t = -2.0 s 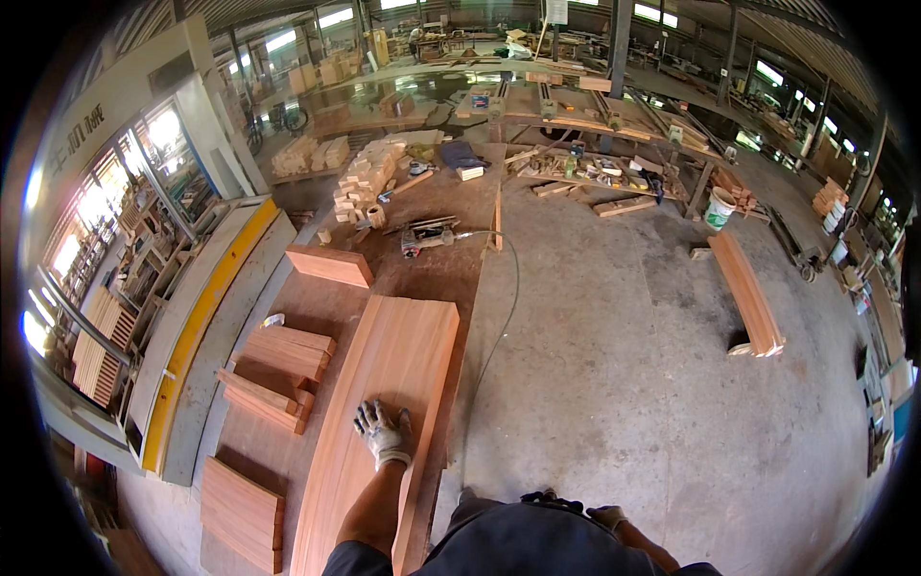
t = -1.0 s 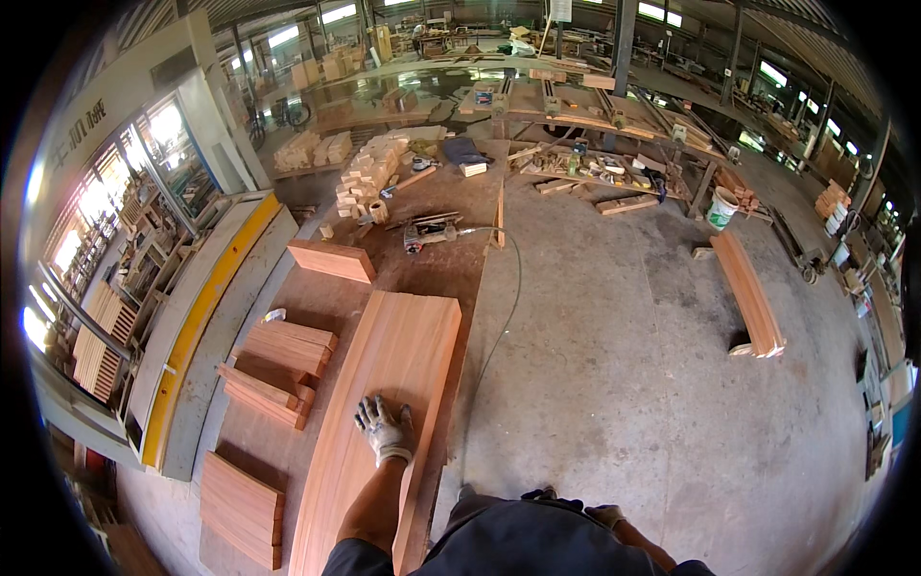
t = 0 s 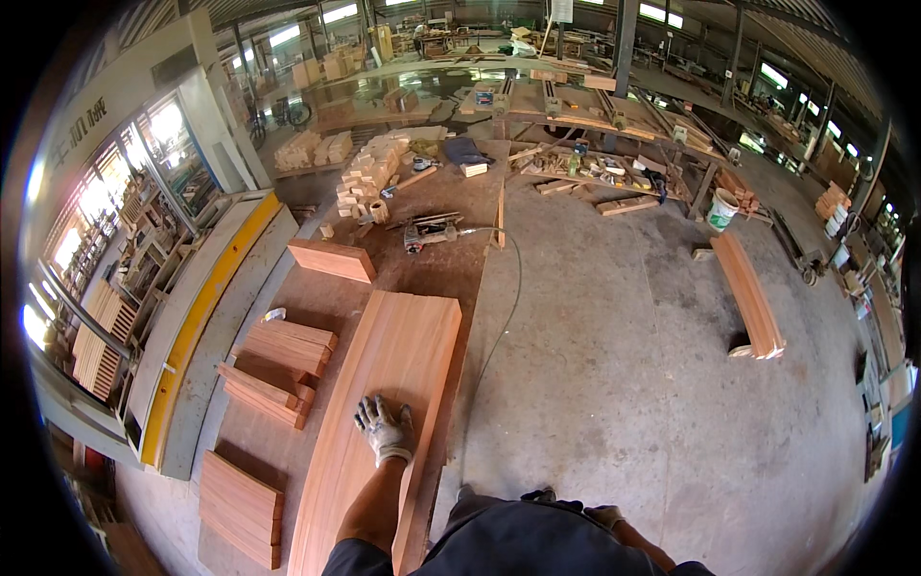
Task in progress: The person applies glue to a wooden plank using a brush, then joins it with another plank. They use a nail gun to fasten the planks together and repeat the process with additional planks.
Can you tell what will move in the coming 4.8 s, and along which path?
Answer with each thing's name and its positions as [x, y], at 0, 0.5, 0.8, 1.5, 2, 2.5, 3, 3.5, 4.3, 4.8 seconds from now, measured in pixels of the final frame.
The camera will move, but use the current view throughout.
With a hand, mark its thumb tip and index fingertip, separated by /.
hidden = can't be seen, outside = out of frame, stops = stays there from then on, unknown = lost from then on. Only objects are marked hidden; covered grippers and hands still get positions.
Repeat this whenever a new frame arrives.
right hand: [582, 510]/[584, 517] [581, 510]/[583, 517] [581, 509]/[581, 516] [581, 509]/[583, 516] [582, 509]/[584, 515] [583, 508]/[585, 515] [582, 510]/[584, 517] [585, 518]/[590, 520] [576, 534]/[580, 543] [610, 535]/[607, 543]

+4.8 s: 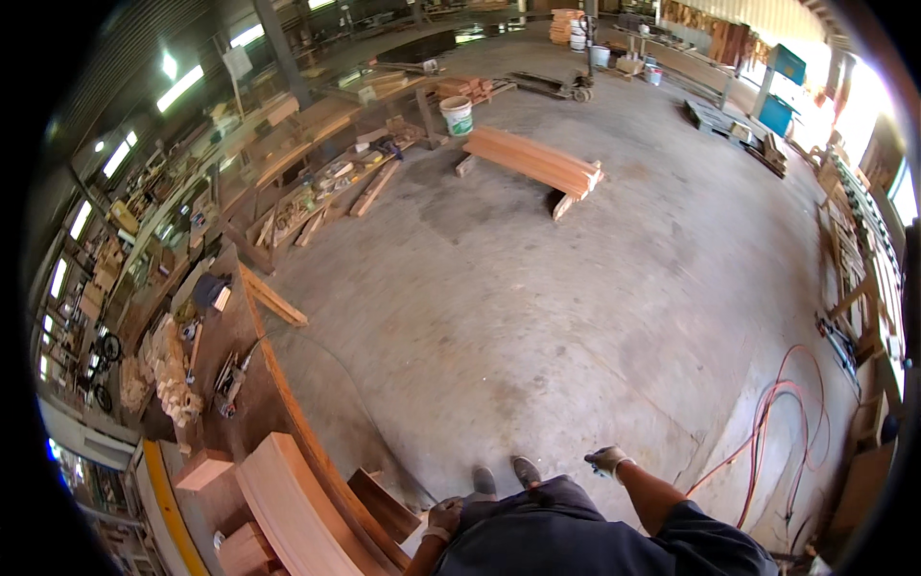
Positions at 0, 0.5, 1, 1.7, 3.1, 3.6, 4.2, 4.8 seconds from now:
left hand: [463, 501]/[459, 500] [418, 509]/[416, 507] [450, 464]/[445, 464] [555, 408]/[551, 412] unknown
right hand: [582, 459]/[589, 463] [571, 530]/[574, 540] [572, 540]/[569, 550] [627, 537]/[618, 548] [587, 556]/[578, 556] [578, 545]/[567, 548] [599, 553]/[590, 554] [625, 553]/[616, 556]

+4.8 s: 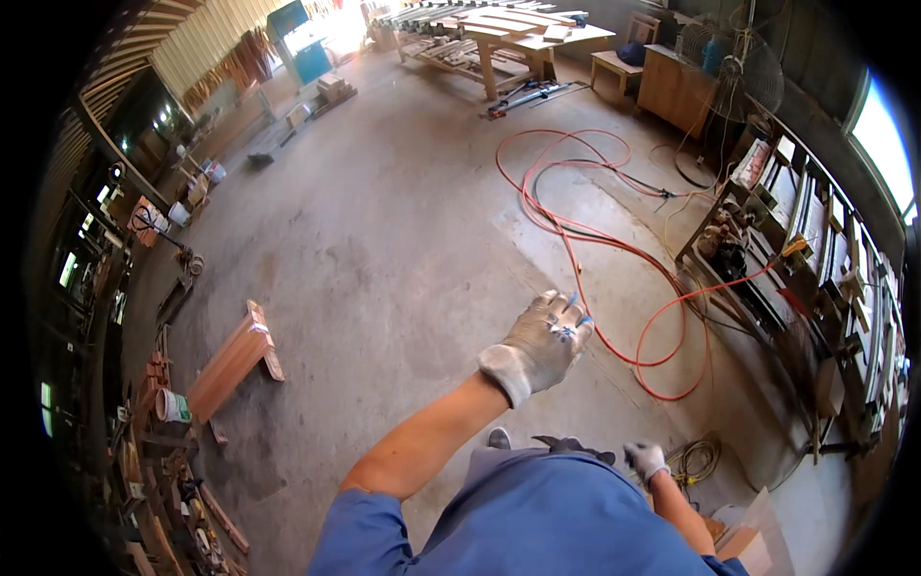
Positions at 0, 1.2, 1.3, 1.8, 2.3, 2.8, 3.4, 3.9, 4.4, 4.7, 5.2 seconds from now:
left hand: [577, 348]/[583, 322] [578, 385]/[574, 379] [577, 383]/[570, 379] [567, 395]/[570, 387] [454, 446]/[439, 443] [558, 345]/[555, 349] [595, 363]/[583, 364] [716, 337]/[708, 337] [802, 296]/[808, 282] [794, 290]/[801, 270] [787, 290]/[791, 272]
right hand: [626, 447]/[626, 456] [574, 387]/[586, 382] [575, 387]/[588, 383] [570, 392]/[574, 387] [634, 463]/[640, 463] [668, 444]/[674, 449] [714, 443]/[712, 452] [774, 404]/[771, 411] [796, 375]/[794, 383] [824, 339]/[825, 348] [831, 305]/[834, 317]

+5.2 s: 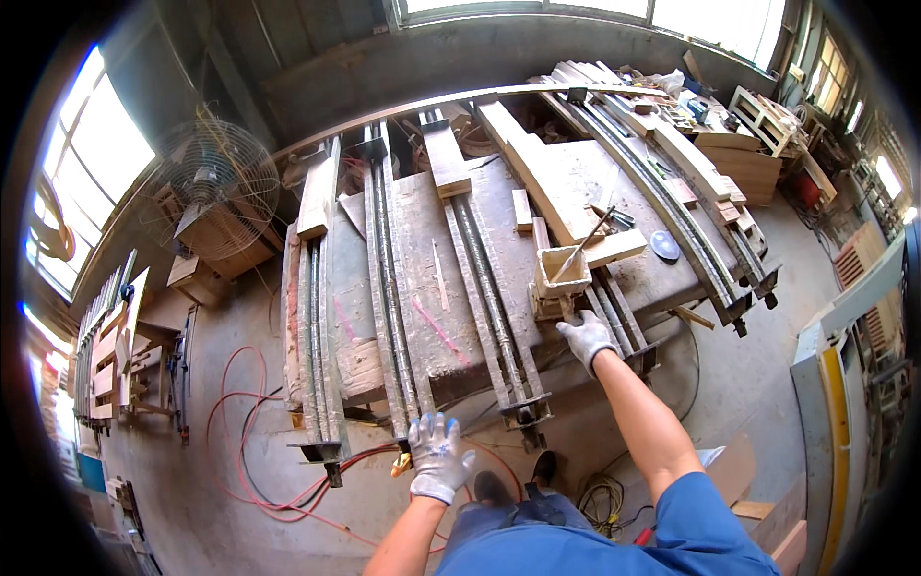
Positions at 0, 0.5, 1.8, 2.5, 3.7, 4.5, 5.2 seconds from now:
glue-crusted hopper applicator with brush inside: [561, 274] [569, 273] [567, 295] [645, 443] hidden hidden hidden
small square glue-covered tray: [551, 302] [551, 302] [547, 327] [584, 432] outside [749, 554] [746, 557]
left hand: [472, 455]/[453, 422] [477, 456]/[456, 425] [544, 348]/[516, 310] [586, 448]/[592, 405] outside [739, 559]/[750, 531] [737, 562]/[751, 541]
right hand: [561, 326]/[583, 314] [564, 319]/[571, 315] [567, 347]/[574, 338] [606, 486]/[615, 481] outside unknown

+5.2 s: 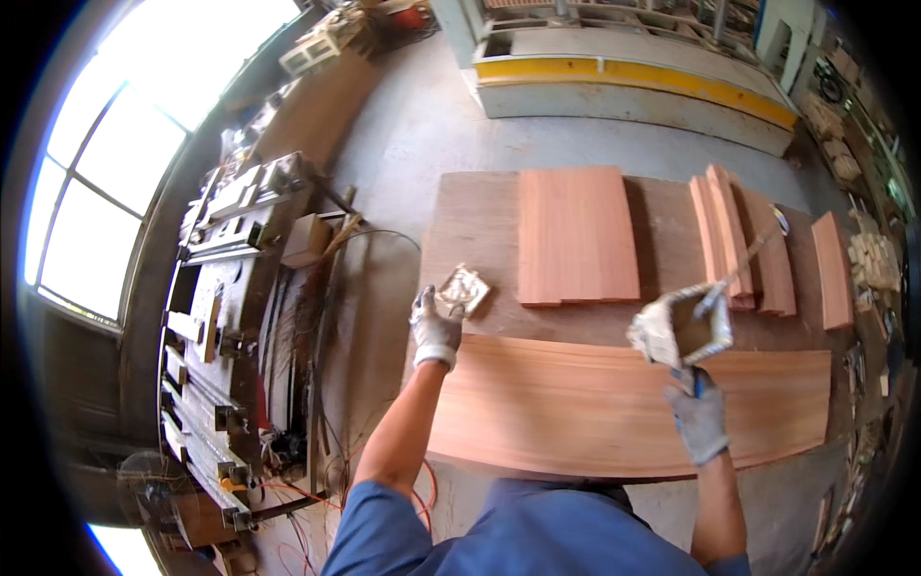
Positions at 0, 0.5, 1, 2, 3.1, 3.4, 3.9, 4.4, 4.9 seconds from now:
glue-crusted hopper applicator with brush inside: [684, 327] [640, 303] [647, 298] [643, 271] [644, 221] [659, 306] [629, 216] [600, 133] [629, 296]
left hand: [460, 307]/[429, 286] [629, 343]/[643, 349] [626, 349]/[639, 351] [630, 341]/[633, 317] [636, 341]/[630, 319] [582, 331]/[576, 314] [554, 329]/[537, 296] stops
right hand: [670, 391]/[673, 376] [628, 368]/[645, 335] [628, 362]/[639, 339] [634, 309]/[632, 331] [636, 260]/[641, 282] [656, 341]/[651, 365] [625, 259]/[629, 279] [599, 153]/[604, 176] [619, 334]/[623, 351]

